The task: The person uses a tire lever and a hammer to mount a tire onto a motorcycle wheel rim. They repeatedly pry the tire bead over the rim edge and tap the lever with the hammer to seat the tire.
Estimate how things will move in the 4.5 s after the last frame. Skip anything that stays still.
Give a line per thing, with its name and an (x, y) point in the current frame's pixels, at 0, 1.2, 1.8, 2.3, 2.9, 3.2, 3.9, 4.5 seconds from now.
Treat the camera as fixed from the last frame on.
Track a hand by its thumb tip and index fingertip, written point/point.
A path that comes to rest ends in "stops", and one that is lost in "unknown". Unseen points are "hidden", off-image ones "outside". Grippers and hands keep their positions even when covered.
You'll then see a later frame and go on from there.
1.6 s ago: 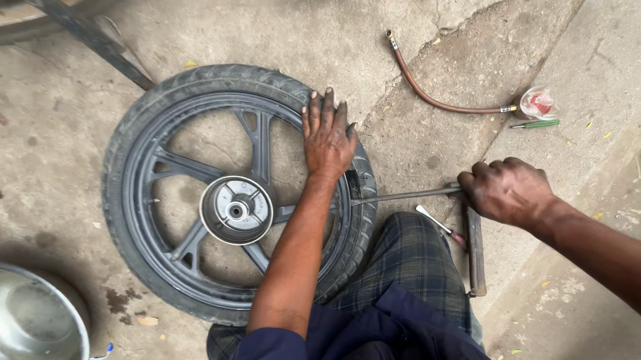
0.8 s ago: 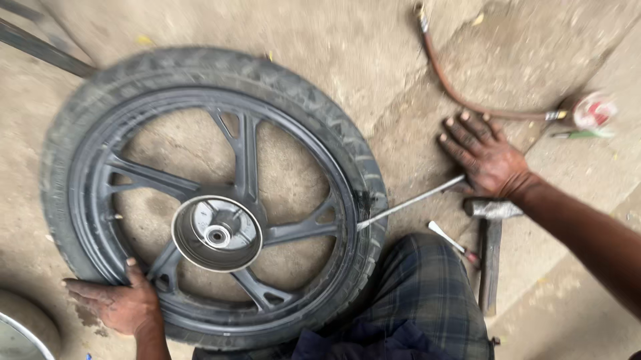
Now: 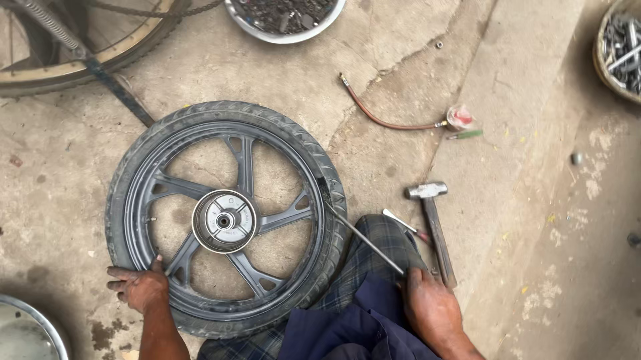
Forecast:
motorcycle wheel with tire: (226, 218) (227, 217) (226, 217) (227, 219) (228, 219) (230, 214) (215, 278) (233, 211)
long tire lever with brown handle: (386, 258) (443, 187) stops
short tire lever with red handle: (406, 225) (403, 216) (335, 247) (349, 225) (352, 217) (348, 203) (342, 211) (333, 210)
left hand: (160, 253)/(96, 269) (308, 180)/(291, 149) (342, 179)/(328, 172) (338, 188)/(330, 181) (341, 178)/(331, 177) (328, 171)/(320, 154) (145, 197)/(99, 193) (334, 174)/(323, 161)
right hand: (408, 281)/(419, 274) (416, 229)/(417, 225) (342, 260)/(337, 255) (355, 229)/(349, 239) (364, 228)/(356, 227) (341, 203)/(342, 167) (345, 217)/(339, 175) (336, 205)/(346, 187)

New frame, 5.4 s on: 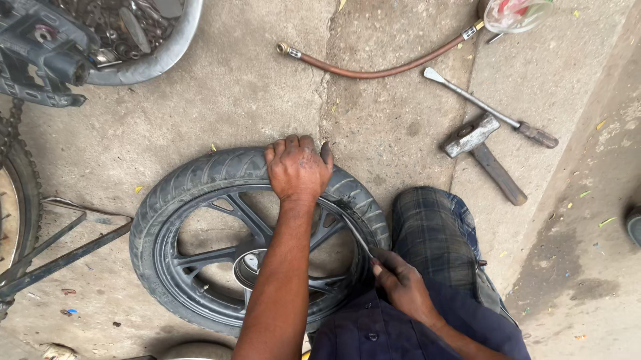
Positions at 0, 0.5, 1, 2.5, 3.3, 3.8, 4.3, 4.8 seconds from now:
short tire lever with red handle: (365, 246) (374, 241) hidden (378, 186) (349, 141) (336, 125) (344, 133) (341, 140)
hammer with wooden handle: (490, 163) (490, 163) (490, 163) (490, 163) (490, 163) (474, 136) (471, 150) (433, 163)
left hand: (326, 147)/(306, 146) (330, 150)/(311, 150) (332, 151)/(320, 154) (181, 259)/(128, 282) (371, 152)/(342, 136) (360, 132)/(341, 130) (366, 145)/(345, 137) (359, 146)/(340, 142)
right hand: (378, 269)/(373, 256) (384, 253)/(381, 245) (394, 220)/(399, 225) (386, 183)/(354, 147) (394, 130)/(401, 92) (460, 147)/(477, 122) (446, 136)/(442, 110) (408, 133)/(405, 127)

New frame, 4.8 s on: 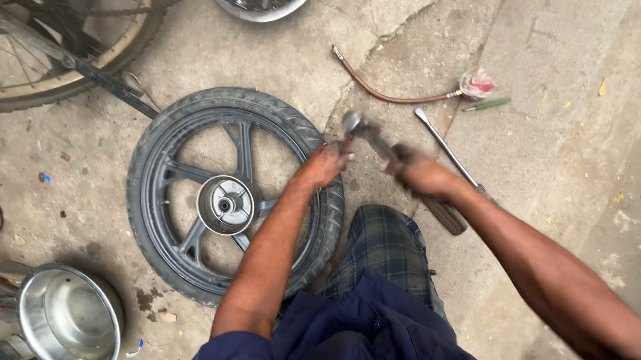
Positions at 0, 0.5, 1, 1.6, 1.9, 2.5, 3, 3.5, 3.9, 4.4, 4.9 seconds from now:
motorcycle wheel with tire: (232, 199) (232, 199) (232, 199) (232, 199) (232, 199) (232, 199) (238, 201) (242, 191) (242, 189) (241, 188) (235, 187)
short tire lever with red handle: (344, 150) (337, 154) (338, 155) (337, 169) (339, 167) (334, 178) (329, 157) (324, 123) (350, 154) (363, 182) (368, 186)
hammer with wooden handle: (399, 166) (396, 167) (416, 146) (410, 173) (429, 107) (433, 157) (368, 223) stops
left hand: (354, 153)/(342, 152) (350, 157)/(339, 155) (350, 163)/(337, 157) (350, 174)/(341, 160) (354, 175)/(340, 164) (338, 189)/(316, 152) (343, 249)/(308, 216) (364, 199)/(320, 179) (363, 193)/(320, 173) (356, 175)/(320, 165) (355, 131)/(340, 114)
right hand: (390, 143)/(391, 151) (375, 163)/(380, 159) (397, 134)/(398, 134) (395, 181)/(401, 172) (431, 94)/(427, 107) (429, 161)/(441, 147) (365, 173)/(357, 150) (334, 103)/(326, 95) (368, 162)/(369, 158) (373, 187)/(380, 189) (370, 192)/(373, 184)

